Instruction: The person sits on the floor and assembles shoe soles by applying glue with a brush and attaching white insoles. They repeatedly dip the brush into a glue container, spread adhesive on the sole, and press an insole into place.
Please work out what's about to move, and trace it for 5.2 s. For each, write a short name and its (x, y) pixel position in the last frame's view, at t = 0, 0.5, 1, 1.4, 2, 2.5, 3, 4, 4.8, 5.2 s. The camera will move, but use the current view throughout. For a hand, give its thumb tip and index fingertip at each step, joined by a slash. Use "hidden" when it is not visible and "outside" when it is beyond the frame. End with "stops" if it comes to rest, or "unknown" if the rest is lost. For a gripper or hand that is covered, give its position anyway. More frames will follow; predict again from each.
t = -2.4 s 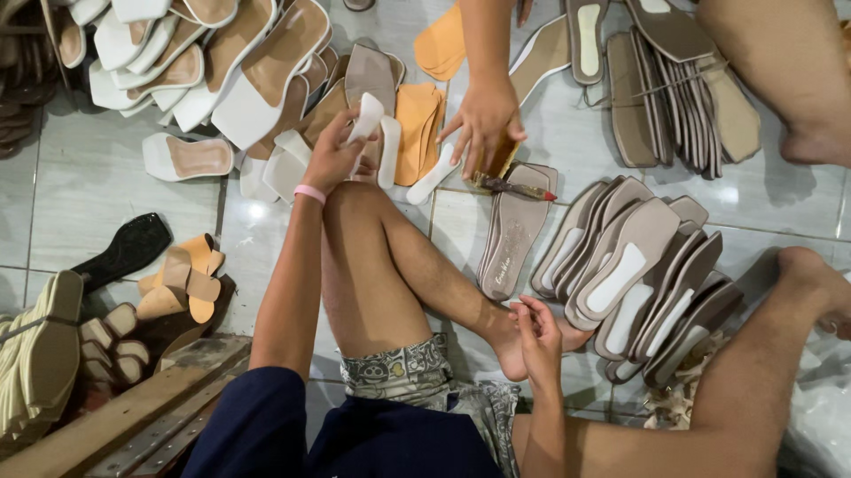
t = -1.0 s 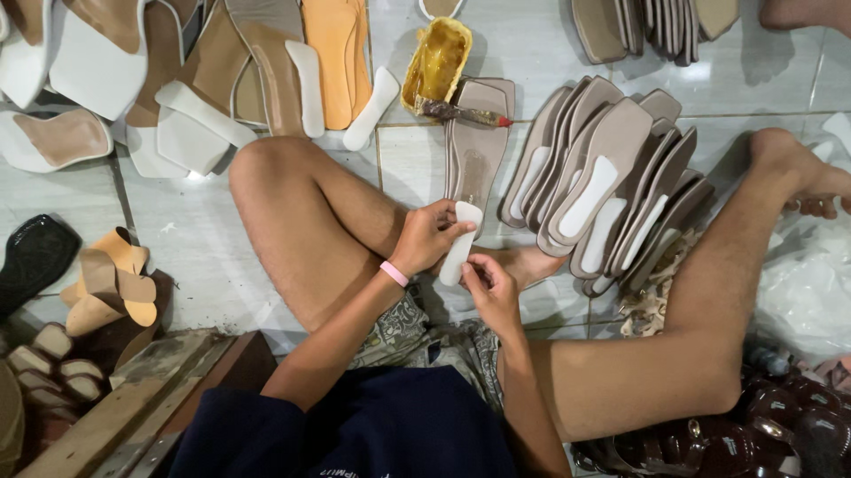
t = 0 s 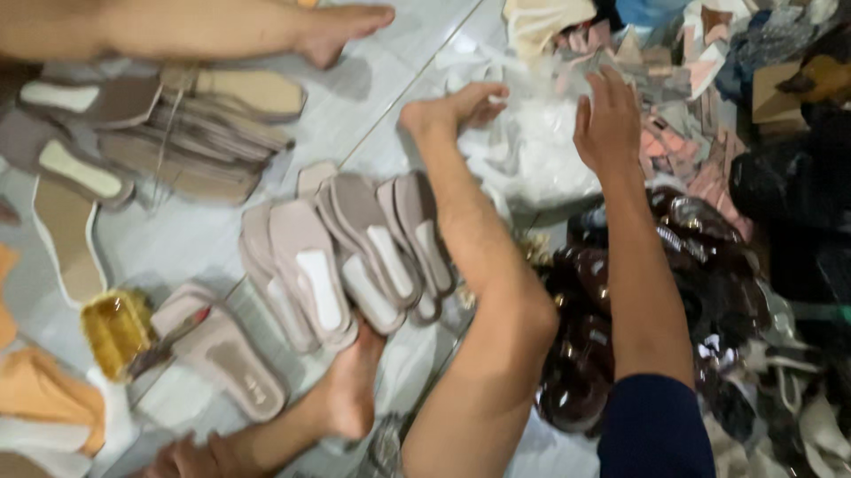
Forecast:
clear plastic bag of pads: (545, 139) (593, 138) (584, 147) (576, 148) (560, 163) (554, 129) (562, 148) stops
bunch of white insole pads: hidden hidden hidden hidden hidden (552, 102) (635, 101) (489, 325) (377, 440) (377, 440)
white insole pad: hidden hidden hidden hidden hidden hidden hidden hidden (301, 427) (322, 383)
right hand: (576, 89)/(582, 64) (558, 149)/(592, 108) (533, 150)/(585, 106) (544, 159)/(585, 121) (532, 167)/(561, 137) (556, 126)/(576, 87) (618, 139)/(656, 109) (469, 362)/(467, 323) (300, 456)/(296, 445) (316, 411)/(314, 407)

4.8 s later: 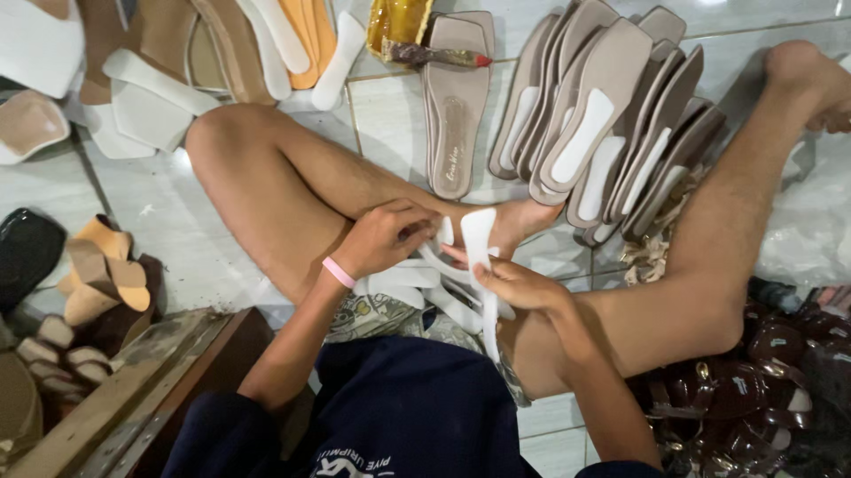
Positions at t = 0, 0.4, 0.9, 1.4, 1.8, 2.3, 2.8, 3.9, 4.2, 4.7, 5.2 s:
white insole pad: (479, 246) (528, 231) (451, 176) (449, 131) (450, 121) (443, 124) (441, 119) (439, 128) stops
left hand: (427, 235)/(436, 219) (425, 246)/(433, 231) (452, 156)/(452, 151) (449, 111)/(446, 80) (445, 116)/(450, 81) (438, 117)/(442, 86) (437, 114)/(439, 82) (400, 104)/(395, 79) (410, 120)/(410, 88) (408, 117)/(415, 82) (416, 138)/(419, 90)
right hand: (475, 269)/(450, 250) (513, 249)/(490, 238) (458, 205)/(456, 185) (456, 171)/(462, 152) (456, 164)/(464, 143) (444, 166)/(460, 140) (439, 164)/(456, 134) (437, 171)/(450, 138) (438, 172)/(449, 138) (439, 172)/(450, 138) (447, 172)/(458, 142)

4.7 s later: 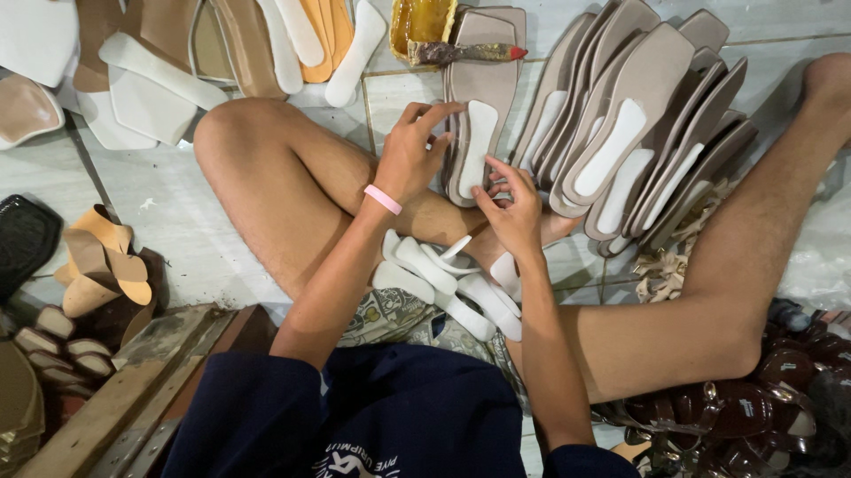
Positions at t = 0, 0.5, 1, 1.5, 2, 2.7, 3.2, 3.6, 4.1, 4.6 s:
left hand: (448, 138)/(460, 104) (455, 159)/(463, 112) (470, 176)/(478, 125) (468, 175)/(477, 126) (465, 165)/(475, 121) (449, 164)/(470, 122) (451, 165)/(475, 125) (450, 168)/(476, 123) (445, 167)/(476, 122) (471, 192)/(475, 119)

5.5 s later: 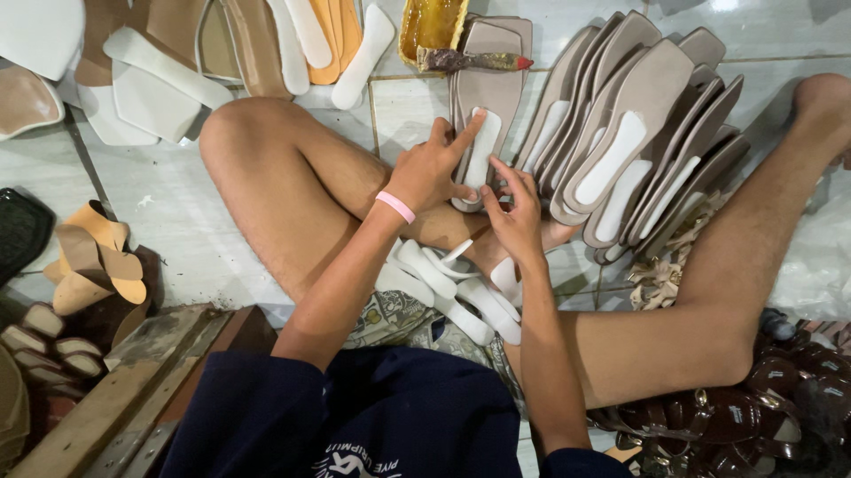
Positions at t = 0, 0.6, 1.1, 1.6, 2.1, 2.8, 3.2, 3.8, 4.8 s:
left hand: (471, 201)/(482, 112) (474, 160)/(483, 115) (477, 158)/(484, 113) (476, 162)/(485, 113) (474, 200)/(489, 114) (472, 201)/(486, 112) (468, 201)/(485, 115) (470, 198)/(488, 109) (480, 175)/(464, 115)
right hand: (483, 190)/(491, 159) (485, 173)/(495, 126) (483, 171)/(495, 122) (487, 185)/(497, 128) (487, 196)/(505, 121) (485, 194)/(502, 119) (489, 152)/(502, 119) (484, 170)/(507, 115) (492, 193)/(508, 167)

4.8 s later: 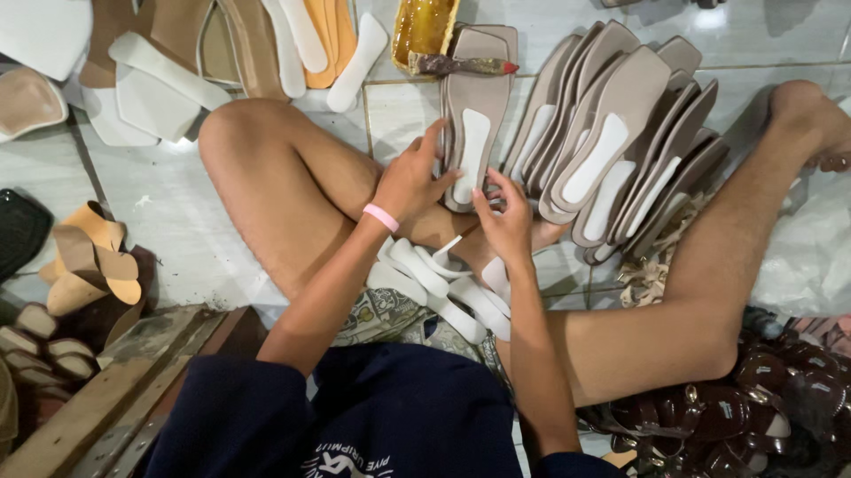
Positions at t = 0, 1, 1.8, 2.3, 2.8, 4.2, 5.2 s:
white insole pad: (471, 157) (475, 198) (473, 205) (470, 208) (469, 208) (474, 200) (465, 196)
taupe shoe sole: (476, 119) (481, 163) (481, 168) (478, 170) (476, 167) (482, 165) (470, 160)
left hand: (460, 175)/(444, 118) (474, 186)/(462, 172) (479, 175)/(473, 165) (480, 173)/(480, 164) (474, 160)/(475, 167) (480, 208)/(481, 187) (475, 197)/(478, 172)
right hand: (473, 193)/(487, 169) (472, 234)/(485, 210) (465, 243)/(473, 222) (460, 242)/(468, 222) (461, 240)/(469, 218) (464, 233)/(465, 219) (577, 150)/(609, 143)

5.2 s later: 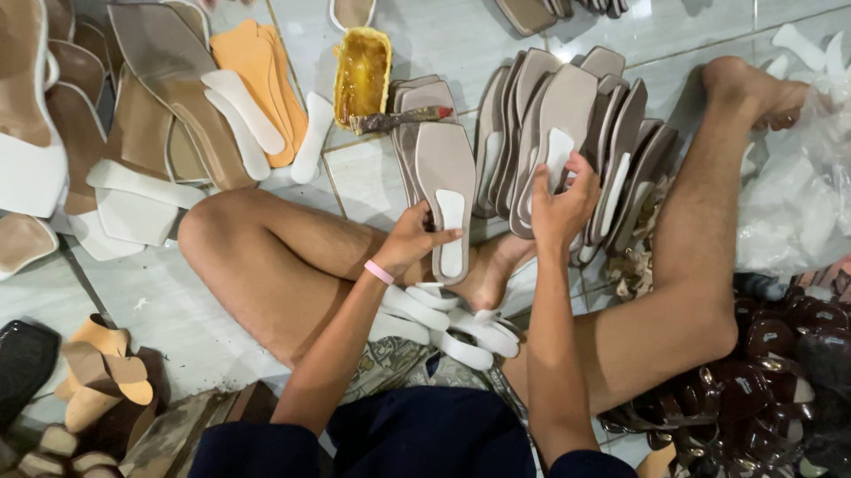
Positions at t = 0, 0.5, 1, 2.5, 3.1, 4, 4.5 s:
white insole pad: (451, 232) (449, 234) (449, 232) (583, 176) stops
taupe shoe sole: (447, 199) (445, 201) (443, 199) (587, 144) stops
red-tipped glue brush: (402, 118) (402, 118) (402, 118) (402, 118) (387, 107) (379, 46) (326, 2)
yellow glue container: (362, 77) (362, 77) (362, 77) (362, 77) (362, 77) (343, 59) (337, 56)
left hand: (459, 233)/(456, 209) (457, 233)/(455, 208) (458, 232)/(454, 209) (424, 192)/(417, 183) (409, 179)/(373, 147) (379, 115)/(317, 82) (377, 114)/(317, 79)
right hand: (543, 168)/(571, 155) (546, 178)/(572, 162) (549, 170)/(579, 155) (488, 203)/(483, 189) (399, 90)/(399, 98) (399, 56)/(404, 47) (350, 18)/outside

